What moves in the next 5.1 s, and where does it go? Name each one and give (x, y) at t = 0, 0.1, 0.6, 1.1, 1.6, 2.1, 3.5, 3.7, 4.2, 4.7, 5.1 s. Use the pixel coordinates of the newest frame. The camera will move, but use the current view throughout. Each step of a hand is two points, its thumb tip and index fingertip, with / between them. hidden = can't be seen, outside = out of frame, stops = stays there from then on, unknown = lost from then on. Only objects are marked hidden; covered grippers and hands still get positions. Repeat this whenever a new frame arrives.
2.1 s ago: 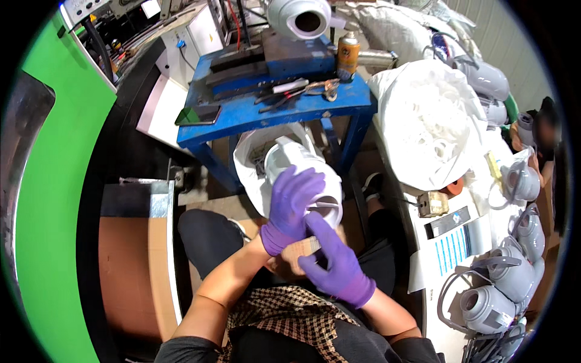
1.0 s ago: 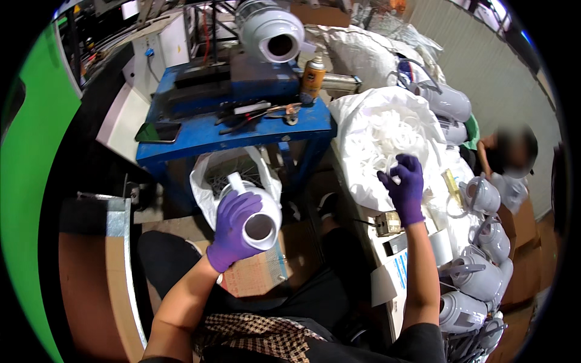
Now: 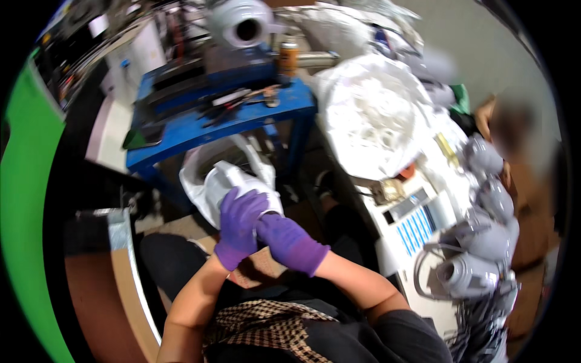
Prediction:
light grey thermos shell: (238, 193) (250, 196) (342, 192) (344, 192) (341, 193) (268, 182) (236, 20) stops
light grey thermos shell: (241, 23) (241, 23) (241, 23) (241, 23) (241, 23) (241, 23) (287, 242) (296, 242) (285, 243) (235, 208) (272, 240)
small blue sticker: hidden hidden (396, 230) (400, 184) (365, 155) (297, 121) hidden hidden hidden hidden hidden
left hand: (267, 220)/(269, 204) (274, 225)/(275, 210) (300, 268)/(319, 275) (305, 268)/(323, 275) (303, 266)/(321, 272) (241, 271)/(211, 226) (277, 104)/(304, 74) (266, 264)/(303, 245) (252, 243)/(271, 232) (188, 133)/(197, 123) (245, 167)/(254, 159)
right hand: (263, 237)/(260, 233) (268, 244)/(262, 236) (395, 233)/(400, 229) (404, 189)/(402, 189) (369, 155)/(375, 151) (336, 102)/(337, 88) (284, 253)/(276, 236) (357, 179)/(368, 161) (408, 196)/(421, 181) (490, 334)/(495, 340) (522, 300)/(528, 295)

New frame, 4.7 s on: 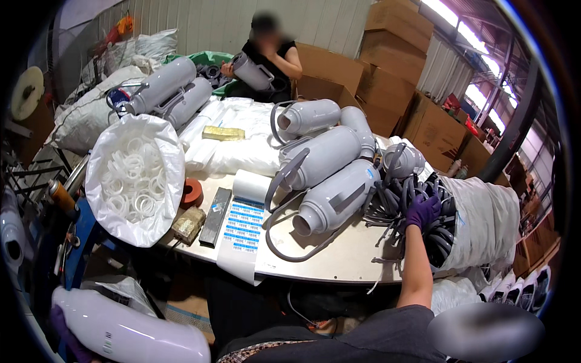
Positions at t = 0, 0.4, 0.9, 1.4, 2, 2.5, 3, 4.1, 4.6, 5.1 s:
light grey thermos shell: (132, 331) (163, 332) (125, 345) (146, 344) (129, 362) (138, 354) (124, 358) (153, 322) (241, 100) hidden
grey curved carry handle: hidden (409, 125) (68, 253) (76, 270) (169, 333) (62, 283) (62, 290) (85, 218) hidden hidden
left hand: (62, 311)/(60, 297) (103, 302)/(103, 290) (87, 309)/(96, 302) (86, 305)/(94, 300) (133, 345)/(125, 342) (81, 312)/(90, 299) (90, 322)/(95, 305) (97, 307)/(101, 295) (106, 323)/(100, 314) (110, 358)/(107, 353)
right hand: (423, 195)/(435, 192) (416, 153)/(418, 143) (81, 248)/(84, 254) (109, 235)/(88, 250) (103, 297)/(89, 293) (102, 255)/(85, 268) (87, 286)/(113, 307) (127, 242)/(116, 246) (234, 129)/(231, 121) (126, 283)/(109, 280)

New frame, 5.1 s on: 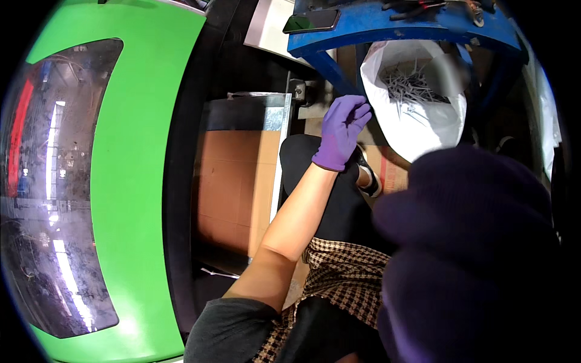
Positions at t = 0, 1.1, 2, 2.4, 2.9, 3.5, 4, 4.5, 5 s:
light grey thermos shell: hidden hidden hidden hidden (349, 16) hidden hidden (263, 196) (264, 143)
left hand: (363, 110)/(366, 103) (385, 102)/(395, 104) unknown
right hand: (541, 191)/(539, 151) (337, 324)/(284, 316) (422, 219)/(418, 212) (415, 216)/(412, 209) (432, 198)/(429, 195) (425, 186)/(424, 185) (413, 183)/(415, 181) (433, 215)/(436, 213) (463, 177)/(468, 154)

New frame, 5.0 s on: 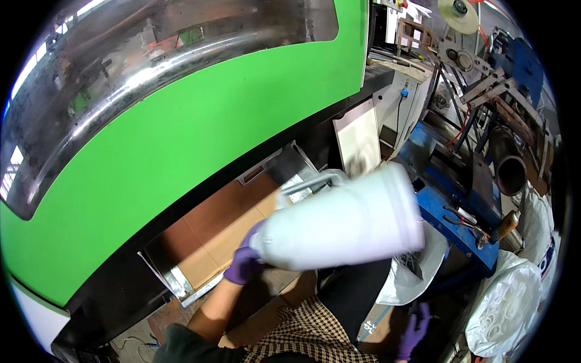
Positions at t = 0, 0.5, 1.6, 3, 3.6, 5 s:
light grey thermos shell: (340, 222) (409, 312) (378, 325) (420, 295) (396, 317) (426, 317)
left hand: (267, 250)/(271, 223) (388, 312)/(395, 258) (378, 352)/(402, 337) (440, 237)/(450, 225) (438, 257)/(442, 271) (446, 253)/(452, 266)
right hand: (411, 318)/(421, 307) (431, 346)/(433, 335) (368, 353)/(379, 346) outside unknown

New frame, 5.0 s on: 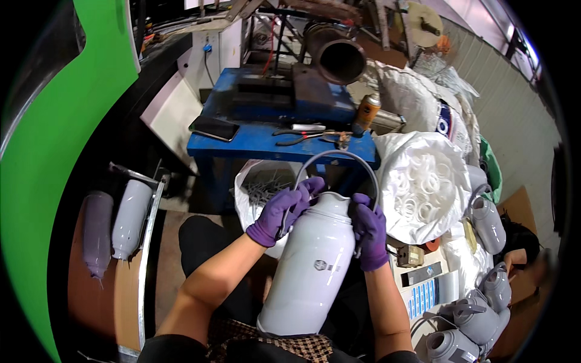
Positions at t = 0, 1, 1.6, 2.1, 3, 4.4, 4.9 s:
light grey thermos shell: (309, 268) (309, 274) (329, 273) (331, 270) (337, 267) (307, 267) (469, 200)
grey curved carry handle: (336, 152) (343, 176) (325, 153) (316, 154) (321, 157) (338, 152) (515, 254)
left hand: (290, 185)/(311, 192) (282, 184)/(307, 198) (311, 196)/(337, 197) (315, 198)/(341, 200) (313, 204)/(338, 200) (296, 182)/(314, 174) (262, 182)/(276, 173)
right hand: (361, 205)/(355, 196) (354, 206)/(329, 187) (359, 209)/(345, 203) (348, 213)/(338, 215) (350, 223)/(342, 220) (345, 209)/(327, 195) (460, 243)/(465, 233)

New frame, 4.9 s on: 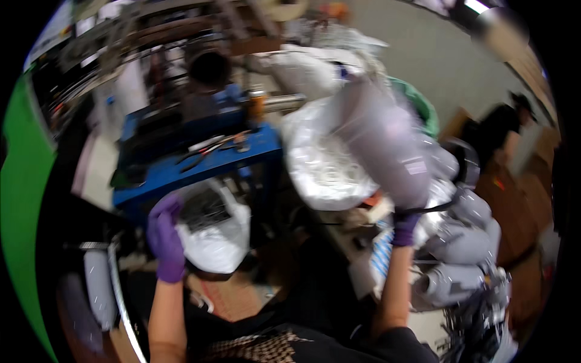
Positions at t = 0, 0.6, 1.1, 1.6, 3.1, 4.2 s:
light grey thermos shell: (381, 145) hidden hidden (443, 180) stops
light grey thermos shell: (100, 289) (100, 287) (89, 286) (146, 247) (202, 223) (200, 235)
grey curved carry handle: (470, 172) hidden hidden hidden (454, 199) (454, 199)
white plastic ring: hidden hidden hidden hidden (334, 169) (237, 252)
left hand: (165, 214)/(174, 201) (105, 326)/(111, 323) (79, 300)/(80, 305) (186, 278)/(170, 258) (225, 240)/(207, 213) (243, 256)/(239, 226)
right hand: (401, 188)/(404, 176) (382, 206)/(387, 188) (339, 209)/(337, 195) (240, 300)/(231, 288) (323, 182)/(332, 180) (242, 254)/(236, 246)

